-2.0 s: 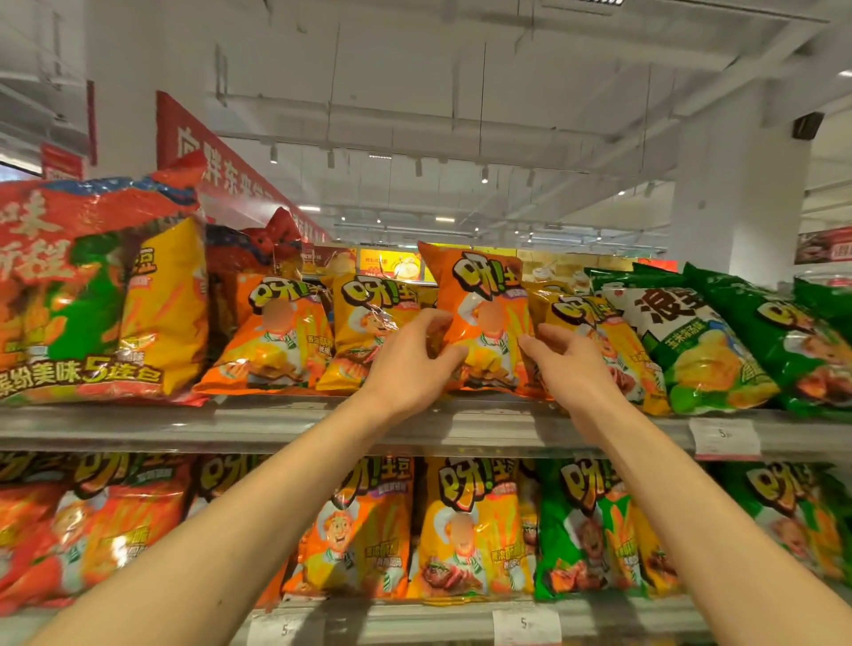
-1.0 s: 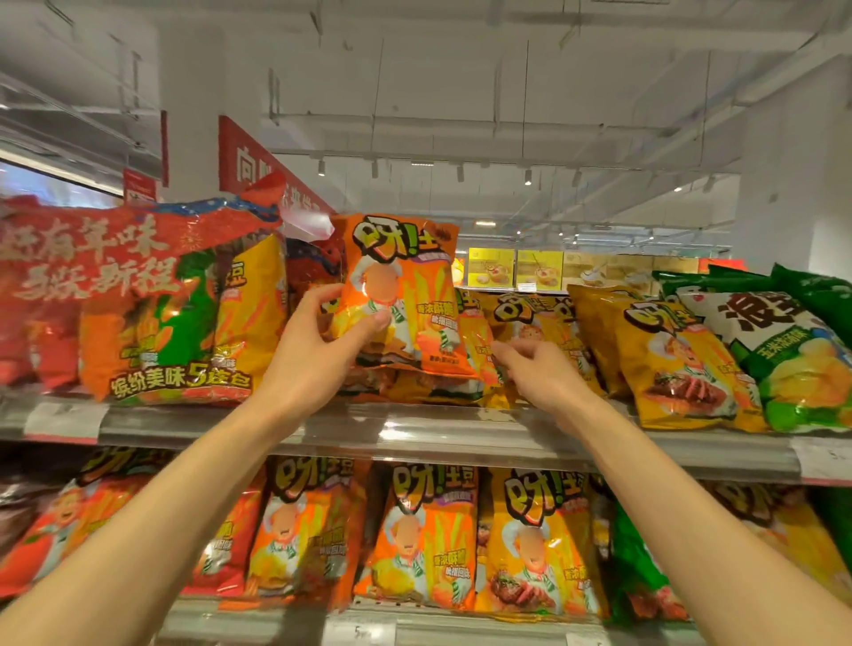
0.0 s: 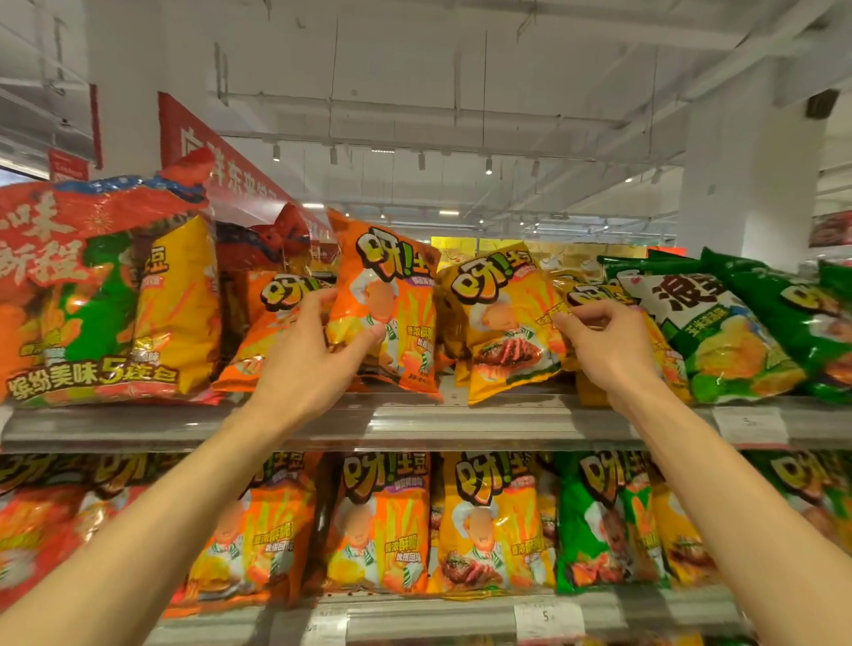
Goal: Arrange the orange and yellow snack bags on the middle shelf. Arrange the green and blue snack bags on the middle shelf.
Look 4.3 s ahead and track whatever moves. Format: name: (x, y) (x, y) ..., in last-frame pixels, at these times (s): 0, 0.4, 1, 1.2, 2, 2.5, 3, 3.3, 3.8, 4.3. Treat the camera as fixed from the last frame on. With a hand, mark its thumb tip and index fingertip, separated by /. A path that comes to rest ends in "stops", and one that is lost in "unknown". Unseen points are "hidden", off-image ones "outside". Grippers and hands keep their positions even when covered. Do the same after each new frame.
orange chef snack bag: (386, 304) (400, 314) (407, 333) (407, 333) (398, 332) stops
yellow chef snack bag: (506, 322) (517, 298) (491, 330) (494, 330) (503, 332) stops
left hand: (382, 325)/(341, 289) (400, 325)/(359, 311) (414, 371)/(399, 327) (410, 366)/(393, 322) (373, 369)/(364, 340) (340, 562)/(336, 537) (527, 579)/(522, 560) (688, 549)/(672, 532) (712, 485)/(705, 469) (734, 396)/(731, 385)
right hand: (554, 307)/(564, 310) (574, 296)/(583, 302) (498, 335)/(513, 304) (489, 349)/(515, 303) (539, 361)/(555, 342) (589, 640)/(584, 629) (762, 607)/(750, 599) (850, 571)/(836, 561) outside outside

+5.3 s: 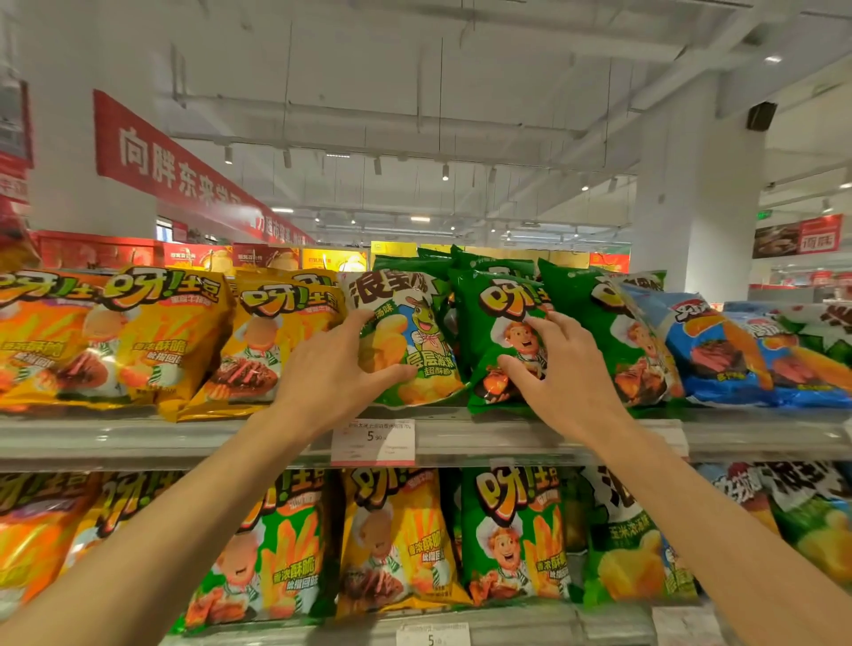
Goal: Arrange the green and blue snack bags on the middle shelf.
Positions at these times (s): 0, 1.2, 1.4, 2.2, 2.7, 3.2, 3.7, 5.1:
green and white corn chip bag: (406, 336) (473, 300) (500, 302) (470, 305) (453, 309) (308, 284) (233, 297) (428, 294)
green chef snack bag: (615, 333) (615, 333) (615, 333) (613, 320) (605, 292) (462, 247) (379, 333) (381, 337)
left hand: (419, 365)/(375, 303) (459, 297)/(419, 266) (490, 299)/(448, 275) (459, 299)/(420, 280) (432, 303)/(396, 284) (278, 277)/(250, 266) (188, 288)/(165, 278) (398, 291)/(370, 271)
right hand: (503, 358)/(531, 318) (521, 300)/(522, 296) (557, 296)/(549, 296) (639, 312)/(654, 313) (643, 277)/(648, 288) (481, 233)/(514, 223) (372, 306)/(423, 284) (466, 268)/(464, 280)

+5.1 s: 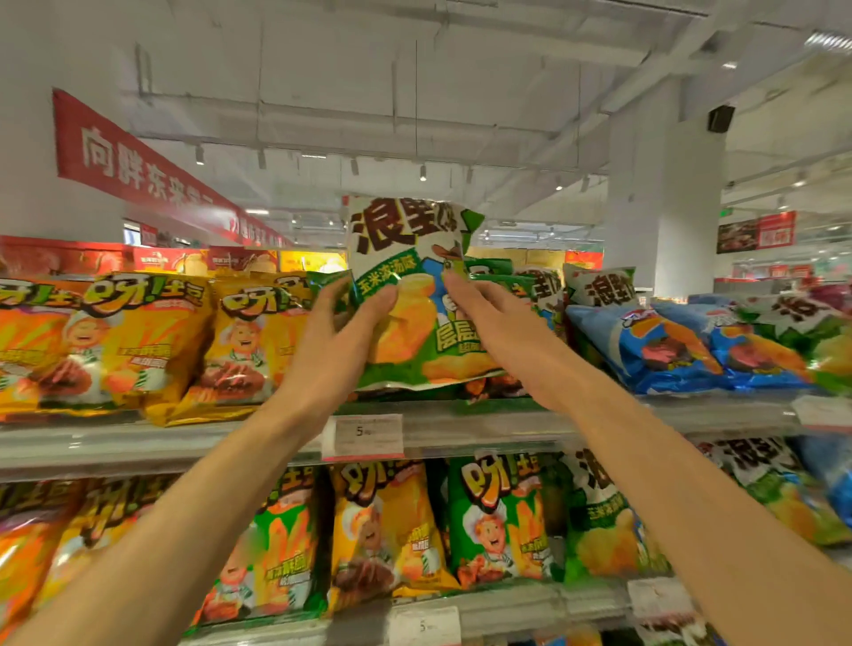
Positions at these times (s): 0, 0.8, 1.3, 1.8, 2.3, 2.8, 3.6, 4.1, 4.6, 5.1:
green and white corn chip bag: (413, 293) (595, 305) (584, 328) stops
left hand: (385, 291)/(356, 272) (524, 363)/(490, 316) (513, 365)/(491, 323) (507, 370)/(489, 322) (456, 386)/(453, 363) (372, 569)/(371, 554) (646, 521)/(628, 509) (661, 488)/(647, 473) (717, 461)/(710, 448) (741, 385)/(735, 376)
right hand: (450, 268)/(447, 280) (631, 299)/(615, 303) (578, 321)/(612, 299) (582, 331)/(612, 305) (622, 374)/(628, 371) (584, 630)/(572, 622) (754, 536)/(747, 535) (794, 511)/(782, 503) (831, 462)/(824, 460) (841, 392)/(835, 389)

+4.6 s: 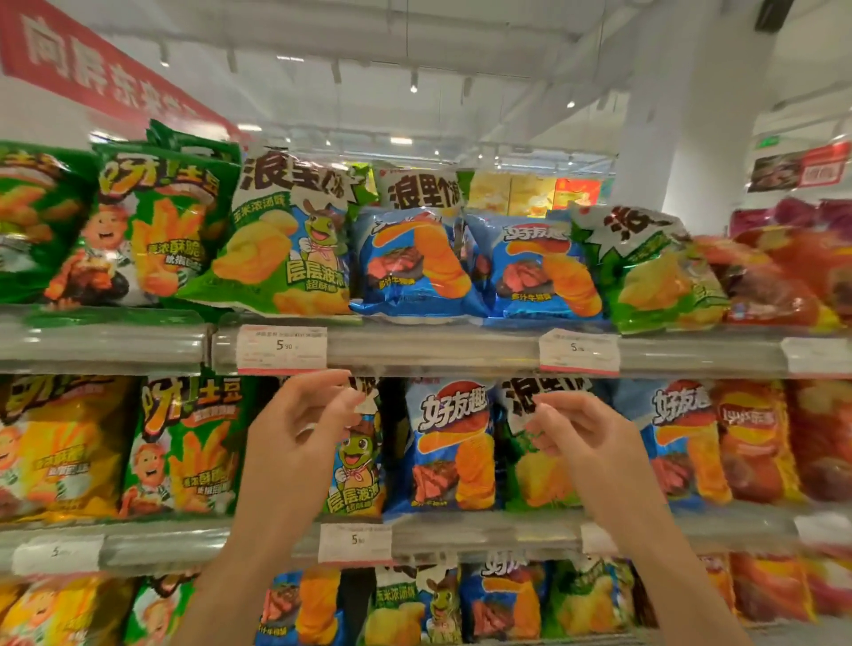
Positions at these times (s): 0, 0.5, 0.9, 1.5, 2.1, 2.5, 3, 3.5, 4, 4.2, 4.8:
green and white corn chip bag: (648, 266) (648, 266) (648, 266) (630, 261) (582, 212) (527, 240) (394, 193) (295, 188) (288, 192) (305, 187) (429, 235)
blue potato chip bag: (413, 262) (413, 262) (413, 262) (413, 262) (413, 262) (413, 262) (413, 262) (415, 257) (433, 205) (461, 183) (629, 223)
left hand: (351, 396)/(349, 380) (426, 304)/(423, 292) (436, 281)/(422, 247) (442, 276)/(424, 248) (455, 238)/(466, 234) (506, 204)/(506, 227) (398, 158)/(338, 143) (277, 158)/(253, 162) (256, 149)/(223, 132) (285, 155)/(257, 145) (427, 217)/(384, 173)
right hand: (541, 407)/(533, 405) (587, 321)/(582, 318) (549, 284)/(555, 267) (619, 268)/(669, 230) (590, 210)/(627, 165) (588, 188)/(556, 178) (502, 197)/(492, 187) (412, 238)/(434, 253) (448, 191)/(452, 204) (476, 169)/(481, 183) (651, 205)/(648, 226)

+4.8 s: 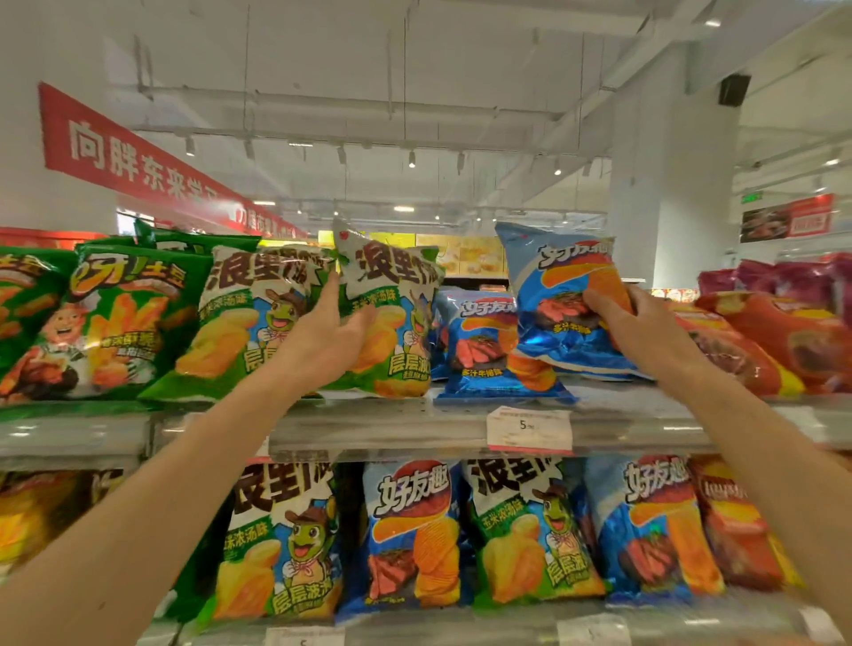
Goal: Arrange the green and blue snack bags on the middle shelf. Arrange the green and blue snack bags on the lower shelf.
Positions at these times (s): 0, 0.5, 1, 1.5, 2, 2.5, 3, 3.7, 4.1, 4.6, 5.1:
green and white corn chip bag: (382, 316) (394, 335) (400, 334) (389, 328) stops
blue potato chip bag: (570, 301) (589, 339) (580, 335) (591, 344) stops
green and white corn chip bag: (528, 533) (528, 533) (528, 533) (528, 533) (528, 533) (528, 533) (522, 518) (532, 514) (533, 540) (525, 574) (419, 581)
left hand: (373, 302)/(337, 262) (392, 320)/(363, 286) (417, 327)/(372, 275) (412, 338)/(382, 292) (331, 497)/(331, 486) outside/(318, 633) (391, 562)/(372, 518) (405, 559)/(367, 503) (416, 545)/(412, 532) (519, 571)/(484, 517) (401, 582)/(385, 532)
right hand: (588, 283)/(590, 303) (624, 327)/(628, 310) (577, 337)/(603, 307) (588, 337)/(609, 317) (580, 512)/(578, 512) outside (532, 533)/(565, 513) (561, 505)/(572, 503) (567, 546)/(575, 540) (549, 616)/(554, 594) (480, 615)/(476, 588)

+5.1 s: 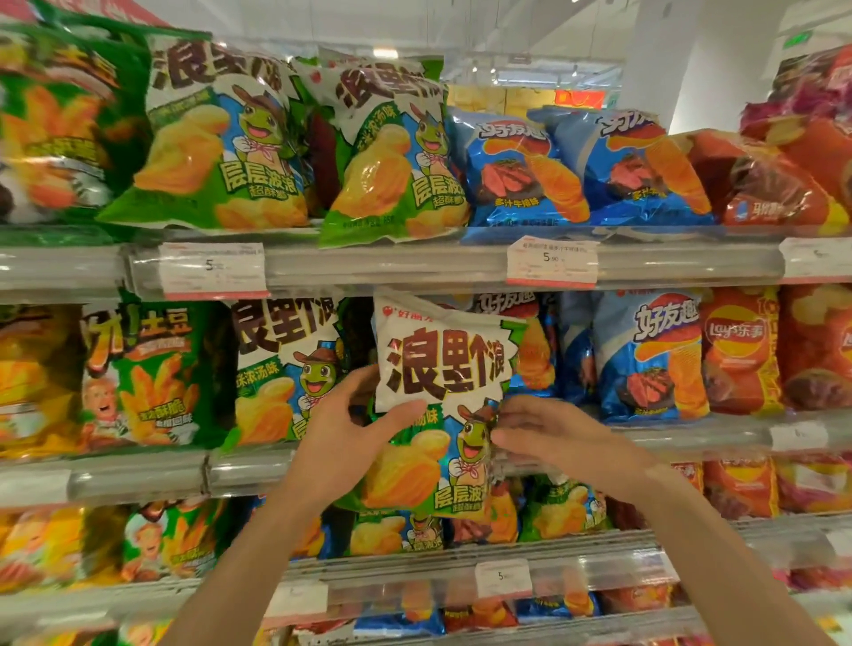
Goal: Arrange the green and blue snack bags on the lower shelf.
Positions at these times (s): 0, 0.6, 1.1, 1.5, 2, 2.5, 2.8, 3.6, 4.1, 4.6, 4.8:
green and white corn chip bag: (433, 406) (345, 404) (389, 395) (412, 387) (421, 385) (419, 354) (410, 362) stops
blue potato chip bag: (436, 366) (444, 368) (530, 360) (536, 360) stops
left hand: (417, 405)/(397, 367) (323, 400)/(306, 366) (369, 388)/(352, 356) (389, 376)/(363, 351) (404, 371)/(388, 352) (318, 376)/(284, 332) (323, 385)/(280, 329) (336, 381)/(293, 324) (265, 411)/(261, 379) (241, 522)/(250, 499) (219, 523)/(229, 504)
right hand: (490, 432)/(485, 413) (441, 386)/(455, 386) (551, 373)/(575, 349) (534, 383)/(569, 343) (449, 396)/(460, 362) (450, 343)/(468, 326) (437, 358)/(449, 338) (405, 383)/(428, 332) (446, 411)/(454, 399) (407, 537)/(398, 537) (402, 524)/(391, 527)

